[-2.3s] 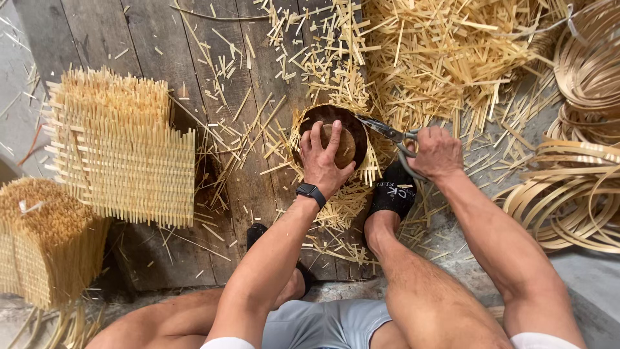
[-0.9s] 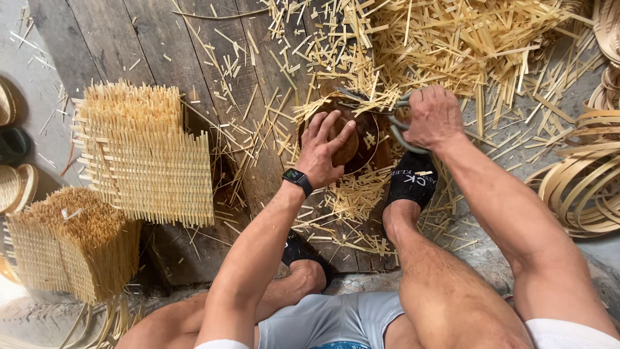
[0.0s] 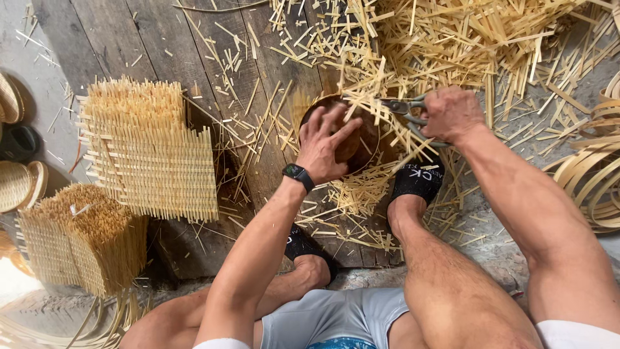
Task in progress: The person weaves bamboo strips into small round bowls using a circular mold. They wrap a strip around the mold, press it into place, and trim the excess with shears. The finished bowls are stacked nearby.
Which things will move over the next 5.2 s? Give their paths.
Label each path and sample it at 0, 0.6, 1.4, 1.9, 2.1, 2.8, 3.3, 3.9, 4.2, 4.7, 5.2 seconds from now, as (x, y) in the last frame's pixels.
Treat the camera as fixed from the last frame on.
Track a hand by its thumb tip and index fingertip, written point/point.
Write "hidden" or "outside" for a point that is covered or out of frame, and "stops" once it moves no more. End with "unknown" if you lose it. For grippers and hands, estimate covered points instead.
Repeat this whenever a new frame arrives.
large green-handled shears: (407, 107) (406, 106) (418, 98) (460, 77) (481, 137) outside (478, 140) (470, 100) stops
dark round wooden mold: (341, 134) (342, 129) (340, 130) (337, 118) (356, 103) (365, 124) (365, 124) (355, 136) (364, 138) (360, 140) (354, 132)
round woven bamboo bowl: (339, 135) (341, 131) (338, 131) (337, 118) (355, 104) (370, 120) (370, 120) (354, 134) (364, 136) (358, 141) (358, 135)
left hand: (340, 168)/(358, 121) (365, 145)/(328, 101) (351, 164)/(365, 115) (362, 137)/(338, 93) (375, 119)/(339, 72) (351, 101)/(278, 61) outside (348, 91)/(344, 92) (362, 95)/(353, 96) (326, 143)/(324, 140) (331, 153)/(332, 155)
right hand: (425, 109)/(440, 113) (418, 113)/(440, 107) (425, 106)/(450, 102) (447, 98)/(471, 106) (469, 154)/(478, 150) (463, 4)/(492, 21) (463, 154)/(477, 163) (390, 126)/(396, 120) (395, 125)/(400, 127) (397, 133)/(399, 131) (387, 145)/(384, 146)

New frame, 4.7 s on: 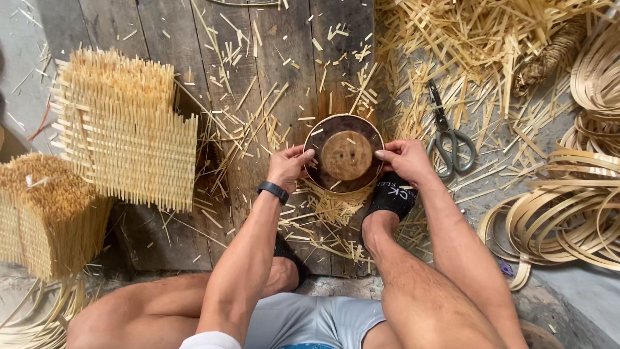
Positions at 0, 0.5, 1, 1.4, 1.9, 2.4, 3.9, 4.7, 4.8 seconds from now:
dark round wooden mold: (344, 154) (339, 146) (333, 147) (328, 145) (363, 130) (396, 141) (328, 130) hidden hidden
round woven bamboo bowl: (344, 154) (344, 148) (339, 152) (319, 144) (344, 110) (272, 58) hidden outside outside
woven bamboo mat: (131, 155) (131, 155) (131, 155) (131, 155) (131, 155) (131, 155) (128, 149) (317, 140) (319, 135)
left hand: (310, 152)/(307, 149) (313, 162)/(313, 165) (320, 177)/(315, 167) (305, 163)/(301, 146) (345, 130)/(342, 107) (244, 71)/(258, 73) (182, 155)/(166, 134) (282, 146)/(274, 141) (285, 145)/(278, 141)
right hand: (377, 153)/(378, 152) (367, 163)/(364, 163) (354, 167)/(352, 173) (355, 155)/(377, 130) (351, 142)/(363, 125) (427, 153)/(400, 136) (371, 146)/(367, 147) (358, 143)/(366, 145) (360, 140)/(369, 144)

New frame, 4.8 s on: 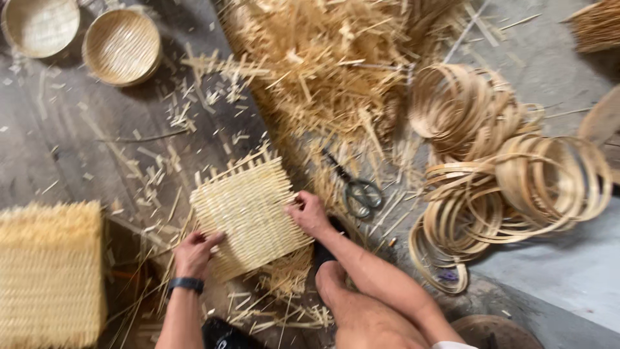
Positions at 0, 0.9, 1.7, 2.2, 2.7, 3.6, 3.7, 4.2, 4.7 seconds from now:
thin bamboo hoop: hidden hidden (573, 185) (343, 279) (293, 304) (236, 241) (233, 243) (256, 245) (251, 208)
left hand: (222, 234)/(215, 233) (217, 241)/(191, 236) (255, 267)/(258, 218) (269, 191)/(314, 214) (194, 235)/(223, 272) (166, 219)/(167, 240) (164, 219)/(164, 244) (201, 222)/(209, 232) (213, 216)/(211, 212)
right hand: (285, 207)/(294, 208) (281, 212)/(290, 211) (551, 178)/(552, 172) (323, 233)/(322, 229) (229, 273)/(245, 268) (268, 182)/(291, 207) (267, 183)/(293, 208) (264, 191)/(285, 205) (280, 190)/(280, 186)

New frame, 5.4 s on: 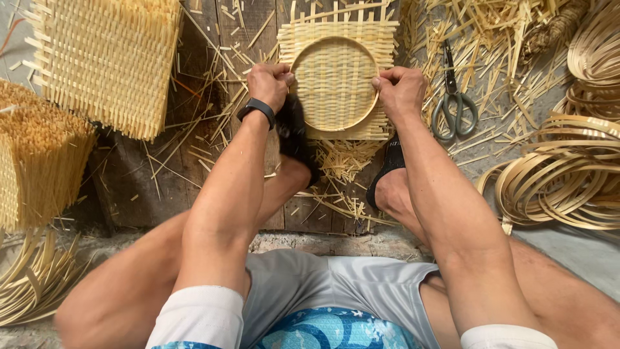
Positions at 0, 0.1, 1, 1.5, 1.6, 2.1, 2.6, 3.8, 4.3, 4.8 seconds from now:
large green-handled shears: (451, 95) (451, 95) (451, 95) (451, 95) (451, 95) (451, 95) (447, 92) (412, 118) (411, 93) (411, 95)
dark round wooden mold: hidden hidden hidden hidden hidden (347, 118) (338, 92) (360, 89) (365, 97) (358, 98)
woven bamboo mat: (335, 80) (335, 80) (347, 67) (337, 81) (338, 81) (353, 72) (348, 84) (364, 85) (368, 93) (362, 91)
thin bamboo hoop: (334, 83) (334, 84) (345, 85) (338, 92) (339, 94) (351, 74) hidden hidden hidden hidden
left hand: (290, 75)/(292, 68) (292, 74)/(292, 67) (340, 44)/(342, 41) (338, 42)/(336, 45) (337, 44)/(336, 48) (346, 60)/(344, 37) (345, 110)/(319, 76) (386, 109)/(353, 67) (373, 129)/(373, 76) (369, 127)/(349, 72)
right hand: (377, 79)/(378, 74) (378, 79)/(380, 73) (308, 133)/(309, 83) (348, 44)/(348, 43) (350, 43)/(348, 47) (512, 81)/(516, 84) (438, 126)/(461, 106) (407, 134)/(429, 123) (426, 106)/(441, 106) (425, 100)/(438, 101)

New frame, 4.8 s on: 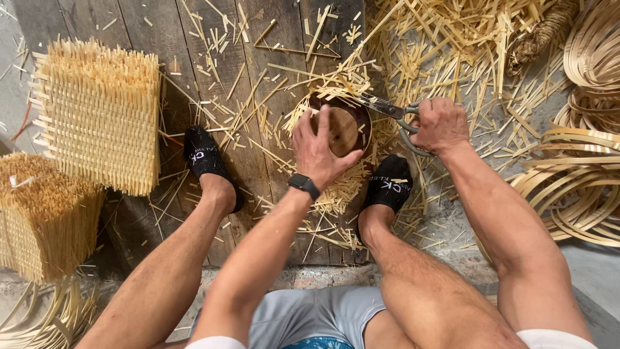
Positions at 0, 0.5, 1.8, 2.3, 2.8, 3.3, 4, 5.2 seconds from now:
large green-handled shears: (397, 114) (383, 112) (389, 110) (386, 106) (378, 105) (389, 105) (446, 88) (446, 88)
dark round wooden mold: (336, 129) (332, 130) (326, 135) (322, 128) (324, 133) (326, 135) (337, 142) (320, 134)
woven bamboo mat: (333, 126) (330, 130) (324, 135) (321, 128) (323, 133) (326, 135) (337, 142) (321, 137)
left hand: (354, 155)/(324, 105) (339, 160)/(340, 106) (316, 164)/(346, 124) (344, 154)/(316, 98) (326, 162)/(339, 114) (322, 166)/(347, 133) (342, 96)/(334, 94) (300, 158)/(302, 157)
right hand: (414, 116)/(428, 116) (401, 119)/(422, 110) (404, 115)/(418, 113) (395, 113)/(415, 103) (393, 117)/(410, 107) (403, 120)/(417, 117) (368, 125)/(375, 128) (352, 154)/(353, 154)

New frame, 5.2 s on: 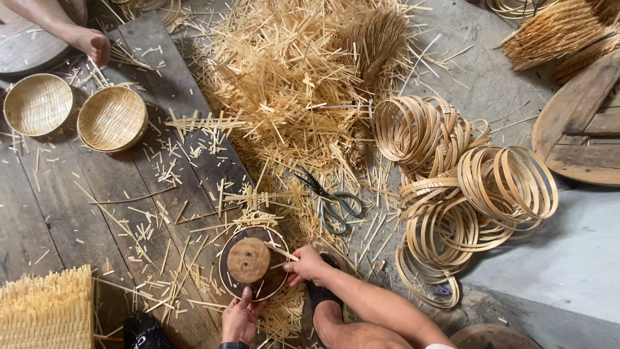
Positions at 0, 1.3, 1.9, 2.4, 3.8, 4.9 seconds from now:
dark round wooden mold: (252, 262) (276, 236) (315, 243) (280, 246) hidden hidden
woven bamboo mat: (254, 264) (244, 238) (153, 144) (108, 112) stops
woven bamboo mat: (46, 318) (46, 318) (46, 318) (46, 318) (232, 242) (231, 265)
left hand: (245, 291)/(247, 290) (202, 230)/(220, 245) (139, 171)/(149, 167) (249, 235)/(260, 239) (206, 266)/(184, 270) (171, 290)/(149, 297)
right hand: (283, 265)/(286, 265) (287, 239)/(278, 221) (330, 242)/(319, 231) (297, 230)/(282, 230) (262, 236)/(263, 228) (474, 220)/(517, 218)

